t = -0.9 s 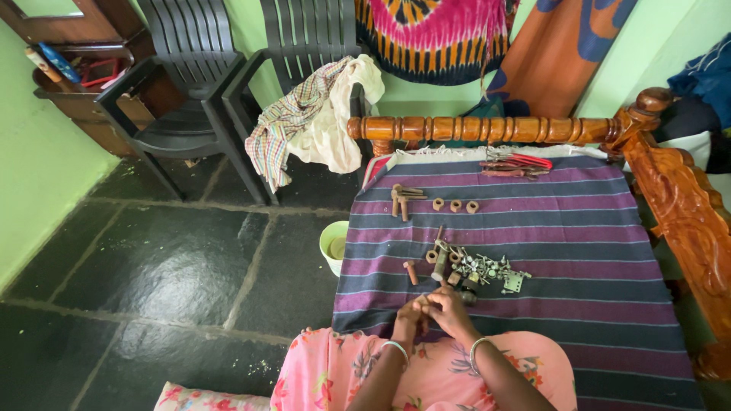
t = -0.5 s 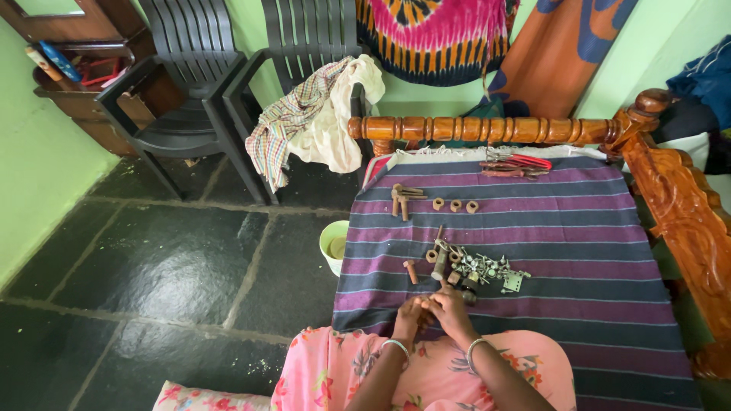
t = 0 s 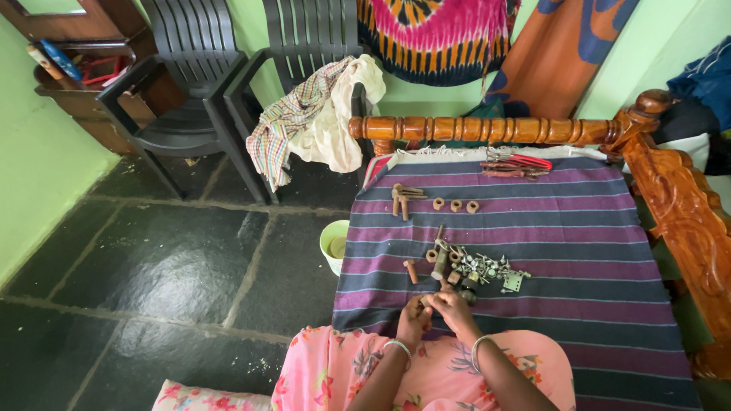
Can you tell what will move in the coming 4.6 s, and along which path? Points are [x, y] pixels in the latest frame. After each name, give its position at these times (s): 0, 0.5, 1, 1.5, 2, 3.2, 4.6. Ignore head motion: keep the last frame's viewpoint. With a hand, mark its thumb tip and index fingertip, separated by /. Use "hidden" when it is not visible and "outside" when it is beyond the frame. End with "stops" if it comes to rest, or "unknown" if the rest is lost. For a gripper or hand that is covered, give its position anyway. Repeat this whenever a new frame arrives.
left hand: [432, 307]/[432, 297] [414, 294]/[427, 314] [433, 306]/[430, 291] [412, 294]/[429, 311] [433, 308]/[436, 300] [429, 300]/[434, 302] [423, 298]/[429, 294]
right hand: [427, 296]/[432, 305] [425, 312]/[428, 303] [426, 296]/[432, 305] [424, 315]/[427, 306] [430, 297]/[436, 305] [429, 292]/[427, 304] [426, 305]/[430, 305]

